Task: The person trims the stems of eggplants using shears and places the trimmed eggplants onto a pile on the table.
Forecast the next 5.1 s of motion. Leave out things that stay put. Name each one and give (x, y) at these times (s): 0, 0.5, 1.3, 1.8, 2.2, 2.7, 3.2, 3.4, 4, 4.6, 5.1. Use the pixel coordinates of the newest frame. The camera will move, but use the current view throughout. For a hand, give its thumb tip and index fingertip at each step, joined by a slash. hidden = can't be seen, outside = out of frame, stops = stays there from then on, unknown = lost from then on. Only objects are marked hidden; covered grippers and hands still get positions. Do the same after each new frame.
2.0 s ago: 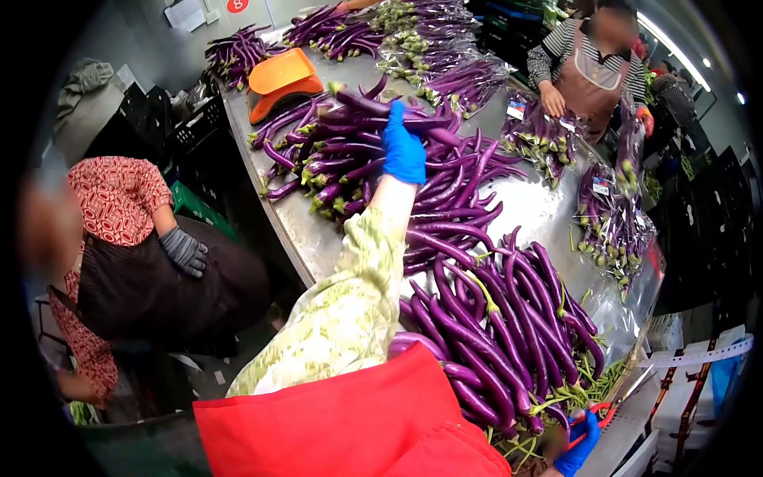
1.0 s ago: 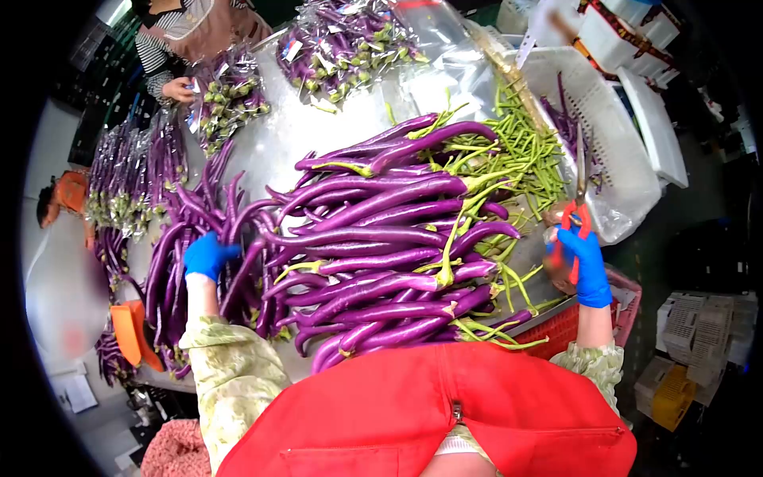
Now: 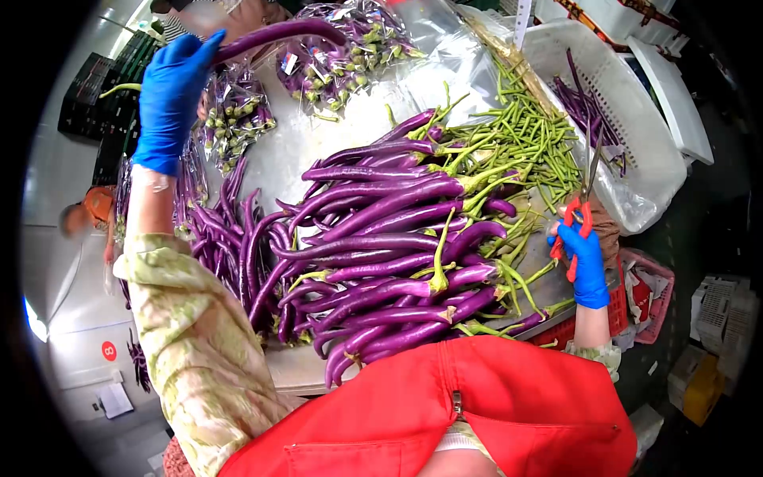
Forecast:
red-handled shears: (583, 203) (566, 197) (568, 208) (564, 210) (563, 209) (559, 198) (503, 169) (499, 160) (465, 150) (473, 140) (479, 152)
bunch of purple eggplants: hidden hidden (389, 133) (381, 144) (373, 149) (272, 90) (288, 167) (280, 164) (292, 168) (329, 165) (325, 168)
left hand: (204, 65)/(228, 31) (405, 155)/(410, 114) (389, 143)/(392, 133) (389, 160)/(403, 153) (371, 175)/(382, 149) (300, 142)/(285, 76) (313, 223)/(314, 139) (306, 219)/(305, 140) (315, 218)/(318, 139) (342, 226)/(343, 154) (340, 227)/(341, 152)
right hand: (563, 227)/(562, 210) (547, 223)/(548, 208) (548, 228)/(547, 216) (543, 231)/(546, 215) (544, 231)/(548, 213) (556, 225)/(569, 183) (521, 192)/(528, 161) (511, 189)/(514, 155) (480, 183)/(480, 149) (489, 178)/(489, 136) (487, 190)/(488, 166)

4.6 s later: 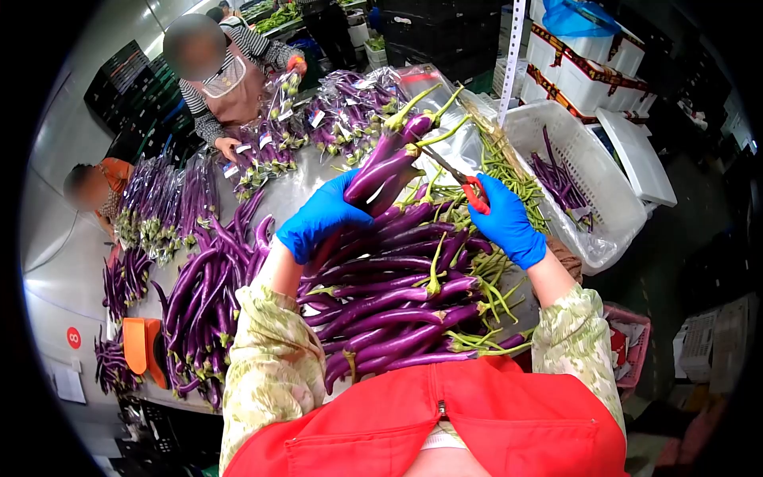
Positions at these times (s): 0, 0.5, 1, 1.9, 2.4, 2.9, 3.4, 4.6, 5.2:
red-handled shears: (463, 180) (466, 190) (469, 189) (475, 181) (491, 190) (466, 205) (405, 207) (273, 117) (172, 339)
bunch of purple eggplants: (370, 182) (364, 185) (369, 209) (362, 208) (196, 212) (207, 249) (215, 255) (166, 291) (155, 328)
left hand: (373, 224)/(378, 179) (370, 226)/(376, 178) (370, 229)/(374, 185) (365, 227)/(360, 181) (168, 197)/(172, 190) (166, 255)/(173, 248) (164, 267)/(174, 251) (215, 261)/(197, 237) (177, 293)/(180, 284)
right hand: (472, 206)/(473, 178) (470, 215)/(472, 201) (480, 222)/(478, 221) (479, 209)/(471, 190) (487, 225)/(482, 212) (478, 246)/(461, 226) (413, 251)/(402, 223) (259, 172)/(269, 122) (177, 326)/(166, 327)

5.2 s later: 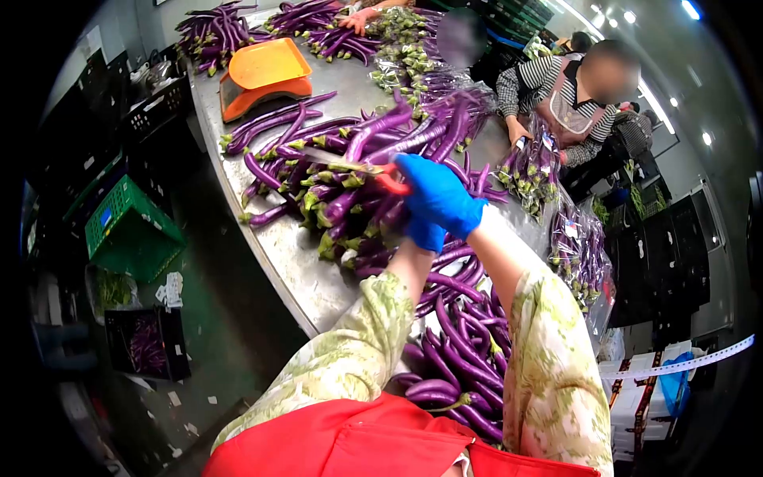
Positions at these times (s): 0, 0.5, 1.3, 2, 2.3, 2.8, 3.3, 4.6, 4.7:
red-handled shears: (379, 173) (570, 253) outside (535, 473) outside outside outside (559, 449) (572, 445)
bunch of purple eggplants: (399, 149) (404, 106) (559, 346) (559, 346) hidden hidden hidden hidden hidden
eggplant with a broken-off top: hidden hidden (516, 423) (513, 421) (579, 365) (608, 349) hidden hidden hidden
bunch of three purple eggplants: hidden hidden hidden hidden hidden hidden hidden (578, 357) (584, 373)
left hand: (435, 166)/(434, 157) (378, 105)/(389, 106) (470, 439)/(527, 415) (497, 428)/(522, 414) (591, 357)/(593, 348) (619, 323)/(621, 322) (602, 356)/(603, 342) (576, 370)/(581, 356) (586, 387)/(589, 372)
right hand: (408, 184)/(398, 163) (555, 271)/(573, 248) outside (522, 474)/(529, 466) outside/(531, 472) outside outside (549, 455)/(556, 446) (561, 454)/(566, 443)

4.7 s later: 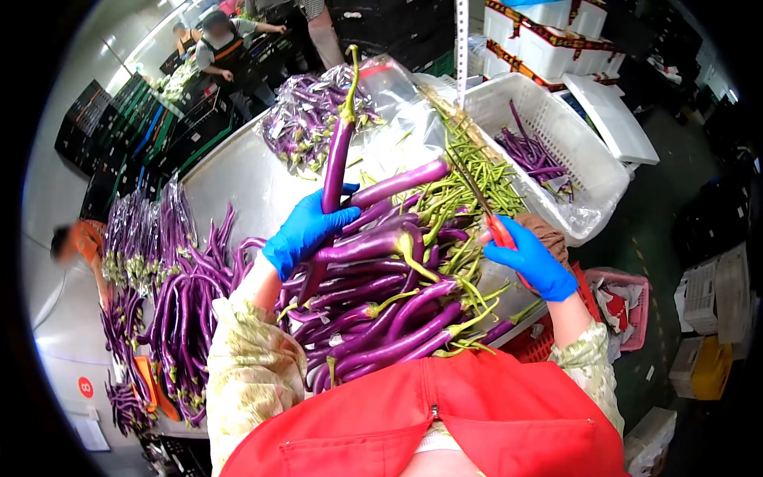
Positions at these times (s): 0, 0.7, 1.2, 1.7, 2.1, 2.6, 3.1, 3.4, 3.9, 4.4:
red-handled shears: (491, 218) (490, 229) (477, 231) (445, 215) (490, 209) (405, 229) (354, 202) (270, 159) (202, 121) (569, 146)
bunch of three purple eggplants: (337, 215) (337, 243) (342, 270) (359, 276) (305, 250) (306, 251) (292, 229) (276, 241) (184, 330) (184, 318)
left hand: (359, 214)/(355, 192) (355, 255)/(349, 229) (346, 287)/(344, 258) (364, 295)/(365, 265) (315, 247)/(319, 247) (314, 246)/(323, 250) (288, 226)/(299, 207) (263, 282)/(249, 226) (175, 327)/(174, 325) (205, 290)/(210, 273)
right hand: (488, 250)/(486, 224) (491, 265)/(481, 236) (480, 257)/(477, 223) (452, 244)/(449, 208) (484, 231)/(485, 202) (434, 247)/(417, 212) (341, 228)/(344, 204) (266, 206)/(267, 163) (208, 156)/(206, 135) (551, 163)/(538, 142)

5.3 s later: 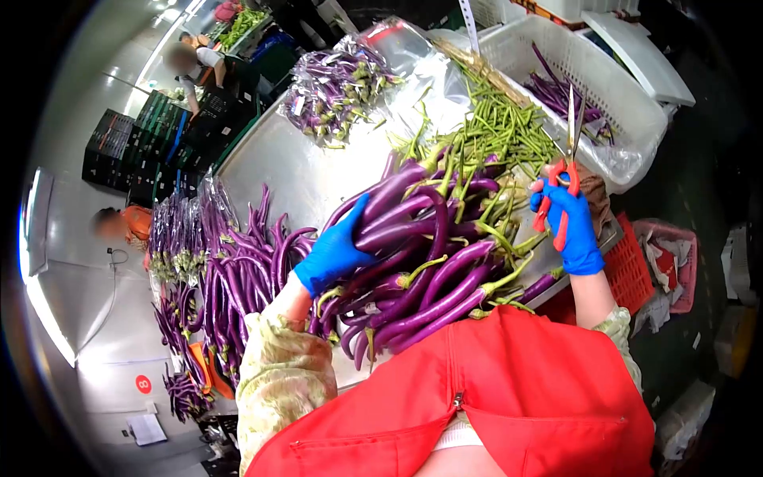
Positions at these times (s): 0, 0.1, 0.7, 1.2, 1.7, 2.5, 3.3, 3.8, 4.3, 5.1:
red-handled shears: (569, 163) (563, 163) (540, 186) (473, 165) (493, 167) (492, 167) (473, 147) (481, 216) (379, 155) (364, 148)
bunch of purple eggplants: (379, 212) (355, 205) (324, 184) (327, 193) (331, 197) (357, 205) (368, 206) (352, 206) (267, 217) (290, 208)
left hand: (380, 256)/(366, 194) (361, 248)/(343, 187) (338, 216)/(308, 166) (339, 228)/(301, 176) (341, 224)/(299, 179) (360, 233)/(325, 181) (366, 236)/(338, 183) (355, 231)/(326, 185) (270, 226)/(284, 198) (297, 220)/(307, 194)
right hand: (550, 189)/(546, 170) (543, 195)/(542, 169) (530, 226)/(523, 193) (468, 207)/(467, 169) (496, 199)/(489, 170) (511, 191)/(500, 168) (485, 181)/(476, 153) (496, 249)/(486, 221) (400, 165)/(393, 145) (391, 152)/(382, 142)

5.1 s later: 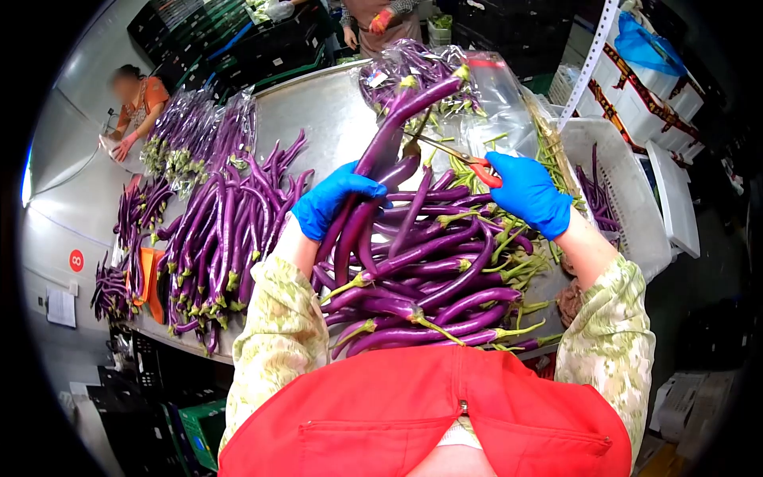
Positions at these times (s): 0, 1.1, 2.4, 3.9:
red-handled shears: (472, 162) (539, 207) (571, 257) (574, 269)
bunch of purple eggplants: (372, 173) (206, 215) hidden hidden
bunch of purple eggplants: hidden hidden (432, 197) (449, 196)
left hand: (380, 190)/(391, 169) (199, 220)/(207, 208) (427, 183)/(435, 174) (444, 235)/(448, 179)
right hand: (494, 181)/(489, 167) (526, 229)/(535, 204) (554, 267)/(562, 254) (561, 285)/(572, 260)

